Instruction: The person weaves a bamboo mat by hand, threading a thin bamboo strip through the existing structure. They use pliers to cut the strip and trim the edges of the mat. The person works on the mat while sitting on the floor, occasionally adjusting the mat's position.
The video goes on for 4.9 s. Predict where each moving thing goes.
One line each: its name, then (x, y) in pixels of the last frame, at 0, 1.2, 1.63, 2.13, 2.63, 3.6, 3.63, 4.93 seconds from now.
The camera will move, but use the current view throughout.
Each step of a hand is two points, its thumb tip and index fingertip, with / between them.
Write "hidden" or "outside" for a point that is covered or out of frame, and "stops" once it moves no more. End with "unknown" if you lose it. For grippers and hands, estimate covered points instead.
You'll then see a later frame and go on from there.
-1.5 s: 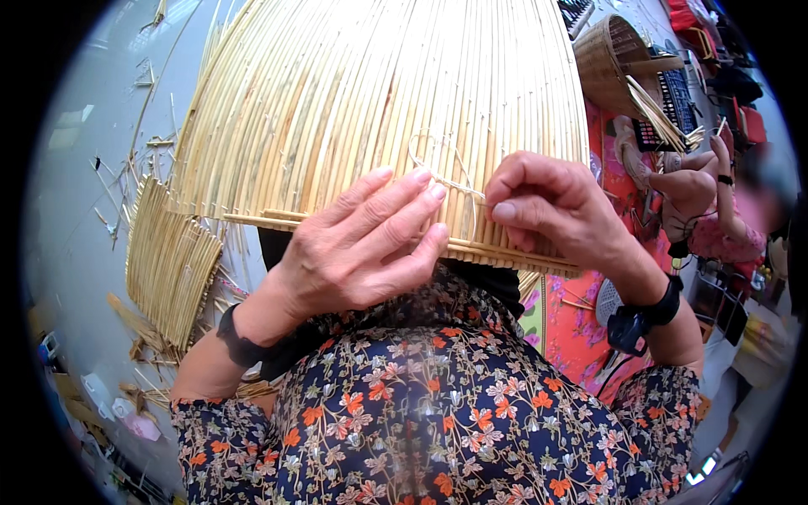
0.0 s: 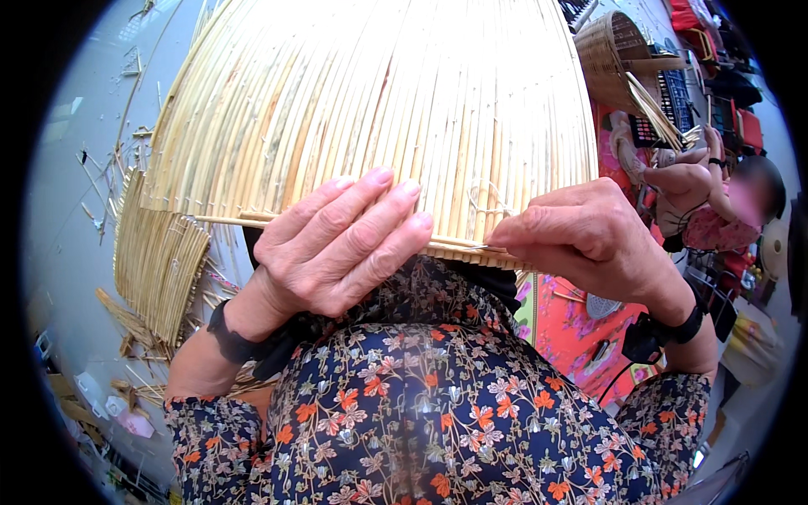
large bamboo stick mat: (379, 107) (368, 113) (340, 81) (282, 152) (305, 185) (326, 187) (328, 187) (323, 170)
needle with pale thread: (492, 227) (472, 230) (490, 152) (420, 131) (467, 191) (463, 204) (463, 204) (423, 188)
left hand: (402, 235)/(413, 221) (395, 234)/(409, 222) (377, 165)/(390, 126) (298, 153)/(321, 98) (349, 190)/(360, 152) (367, 192)/(370, 167) (368, 193)/(371, 168) (362, 197)/(390, 160)
right hand: (513, 258)/(504, 239) (523, 258)/(511, 247) (527, 141)/(505, 140) (459, 112)/(422, 130) (493, 191)/(473, 192) (487, 205)/(476, 197) (485, 205)/(475, 196) (456, 209)/(424, 178)

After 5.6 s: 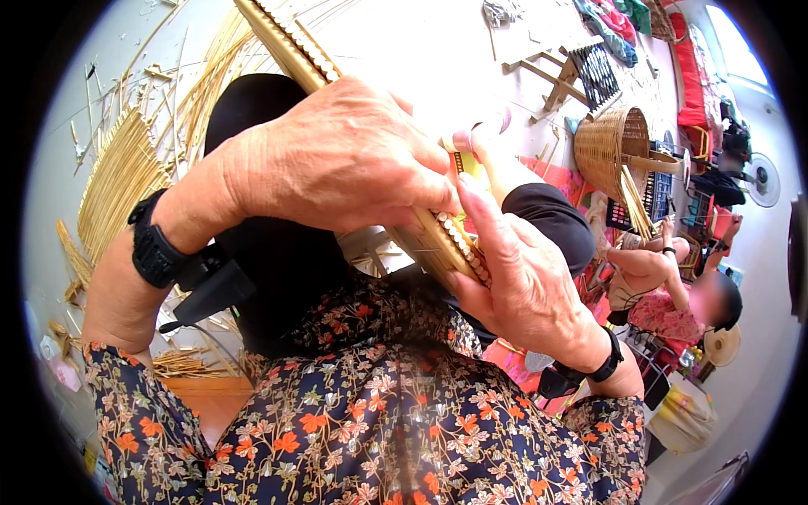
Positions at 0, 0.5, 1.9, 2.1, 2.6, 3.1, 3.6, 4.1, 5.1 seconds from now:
large bamboo stick mat: (385, 189) (407, 143) (549, 161) (549, 161) (553, 168) (552, 162) (548, 159) (572, 136) (513, 50)
needle with pale thread: hidden hidden (533, 206) (530, 209) (517, 197) (512, 206) (496, 261) (502, 251) (521, 67)
left hand: (406, 212)/(420, 197) (390, 131)/(430, 102) (500, 234)/(534, 221) (491, 234)/(527, 225) (504, 227)/(540, 213) (498, 232)/(529, 219) (496, 232)/(527, 219) (530, 155)/(577, 137) (467, 34)/(475, 3)
right hand: (462, 269)/(459, 178) (530, 244)/(595, 176) (505, 243)/(511, 225) (501, 244)/(509, 226) (464, 245)/(465, 240) (550, 264)/(553, 249) (518, 268)/(507, 260) (532, 290)/(528, 291) (531, 90)/(529, 80)

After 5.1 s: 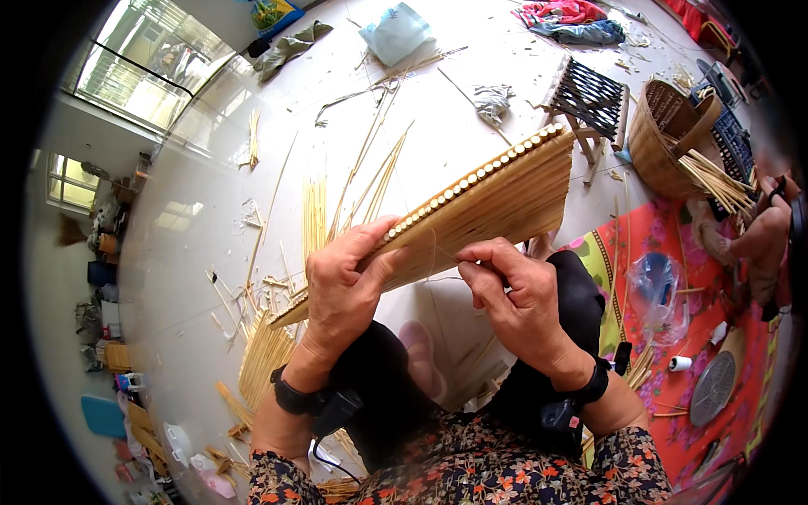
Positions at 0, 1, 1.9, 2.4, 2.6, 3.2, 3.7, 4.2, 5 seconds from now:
large bamboo stick mat: (448, 227) (452, 230) (500, 337) (490, 346) (486, 344) (482, 344) (480, 343) (471, 338) (448, 319)
needle with pale thread: (447, 255) (450, 264) (495, 435) hidden hidden hidden hidden (497, 439) (510, 433)
left hand: (400, 253)/(391, 218) (407, 265)/(402, 229) (467, 413)/(464, 409) (461, 433)/(464, 432) (460, 431)/(463, 432) (461, 433)/(462, 433) (463, 429)/(461, 432) (468, 430)/(471, 431) (465, 418)/(466, 419)
right hand: (467, 267)/(463, 257) (464, 278)/(461, 269) (514, 426)/(504, 407) (544, 438)/(521, 422) (533, 425)/(513, 408) (510, 424)/(510, 418) (509, 432)/(505, 437) (518, 428)/(511, 426) (531, 459)/(532, 447)

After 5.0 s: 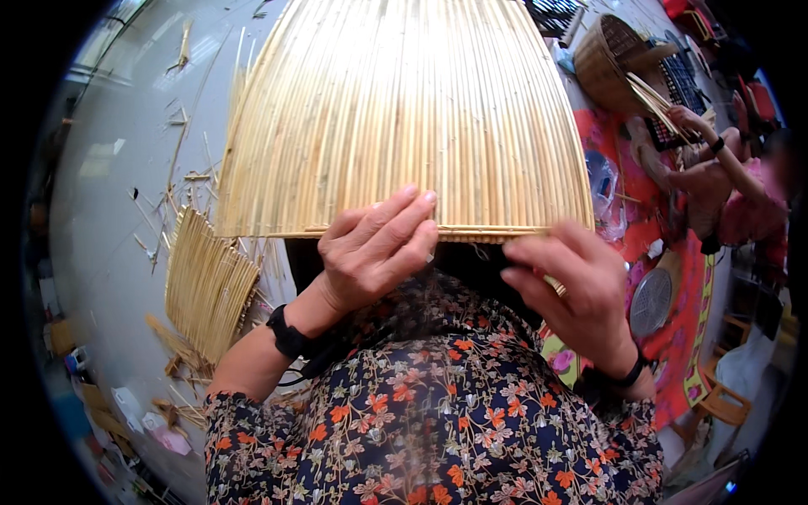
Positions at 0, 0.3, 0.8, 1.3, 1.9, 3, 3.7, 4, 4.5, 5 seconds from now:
large bamboo stick mat: (407, 104) (375, 105) (357, 109) (365, 105) (375, 121) (379, 121) (392, 114) (403, 102) (397, 97) (394, 130)
needle with pale thread: (480, 250) (446, 228) (422, 222) (444, 169) (480, 87) (441, 228) (452, 231) (451, 229) (454, 228) (488, 229)
left hand: (423, 233)/(426, 233) (428, 236)/(427, 233) (412, 241)/(409, 239) (402, 248)/(400, 242) (392, 242)/(393, 240) (331, 235)/(337, 222) (342, 221)/(344, 199) (265, 216)/(262, 203) (269, 159)/(285, 153) (302, 232)/(315, 219)
right hand: (513, 275)/(517, 248) (456, 236)/(467, 225) (434, 241)/(437, 231) (413, 246)/(416, 241) outside (461, 240)/(473, 230) (459, 259)/(466, 240) (462, 255)/(467, 239) (472, 253)/(476, 241) (502, 221)/(504, 221)

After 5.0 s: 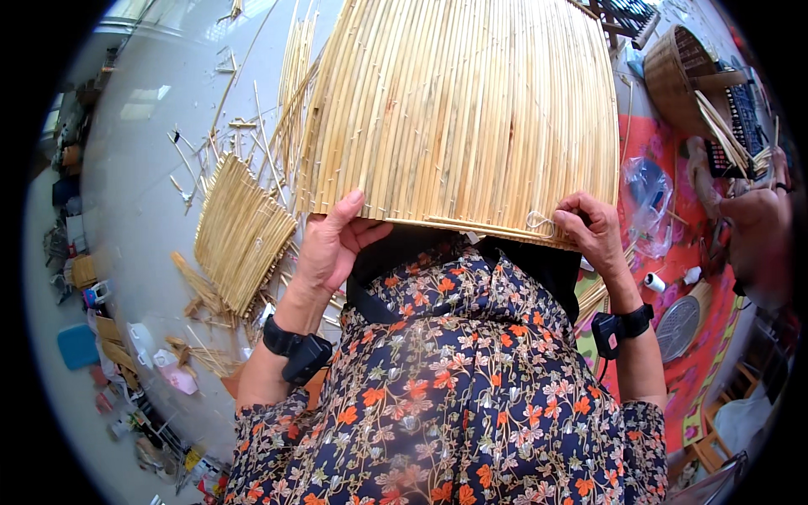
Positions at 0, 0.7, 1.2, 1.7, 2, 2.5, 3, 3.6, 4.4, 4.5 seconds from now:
large bamboo stick mat: (461, 101) (480, 100) (496, 100) (501, 106) (495, 104) (481, 109) (449, 88) (456, 82) (487, 113) (488, 114)
needle with pale thread: (543, 221) (536, 221) (560, 221) (558, 226) (558, 221) (588, 218) (566, 232) (561, 232) (568, 241) (561, 239)
left hand: (349, 196)/(364, 183) (419, 230)/(431, 212) (416, 222)/(429, 215) (438, 239)/(457, 220) (460, 240)/(485, 225) (472, 234)/(501, 224) (468, 241)/(482, 224) (462, 240)/(476, 225) (469, 236)/(493, 223) (467, 236)/(491, 223)
right hand: (558, 215)/(560, 215) (549, 216)/(550, 215) (597, 204)/(583, 196) (597, 204)/(592, 198) (593, 202)/(589, 192) (619, 197)/(611, 191) (576, 215)/(575, 213) (574, 223)/(573, 220) (573, 242)/(575, 235) (569, 249)/(573, 242)

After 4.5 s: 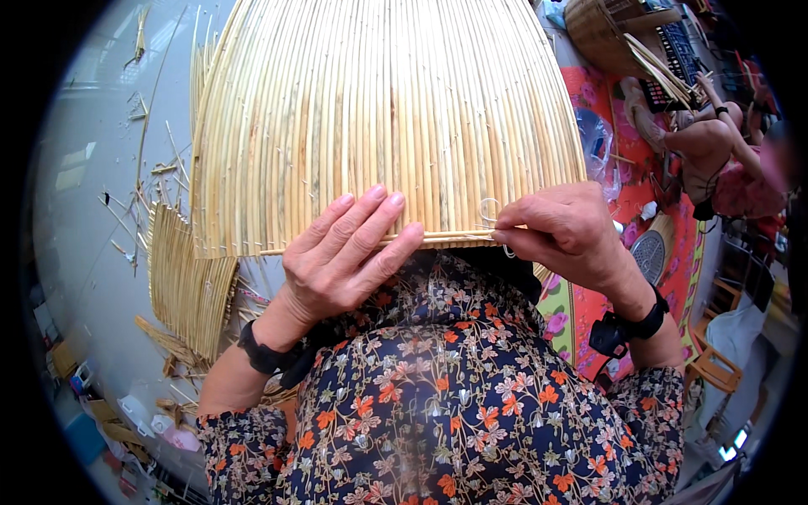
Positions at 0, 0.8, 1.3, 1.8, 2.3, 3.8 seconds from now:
large bamboo stick mat: (385, 107) (383, 109) (383, 111) (381, 111) (376, 110) (338, 103)
needle with pale thread: (494, 225) (481, 232) (480, 229) (479, 219) (483, 217) (430, 61)
left hand: (391, 245)/(413, 226) (394, 247)/(412, 229) (392, 252)/(413, 230) (391, 252)/(411, 228) (394, 250)/(412, 224) (278, 123)/(296, 68)
right hand: (505, 233)/(508, 225) (505, 241)/(490, 233) (505, 243)/(486, 235) (503, 240)/(506, 231) (508, 239)/(519, 229) (454, 28)/(450, 58)

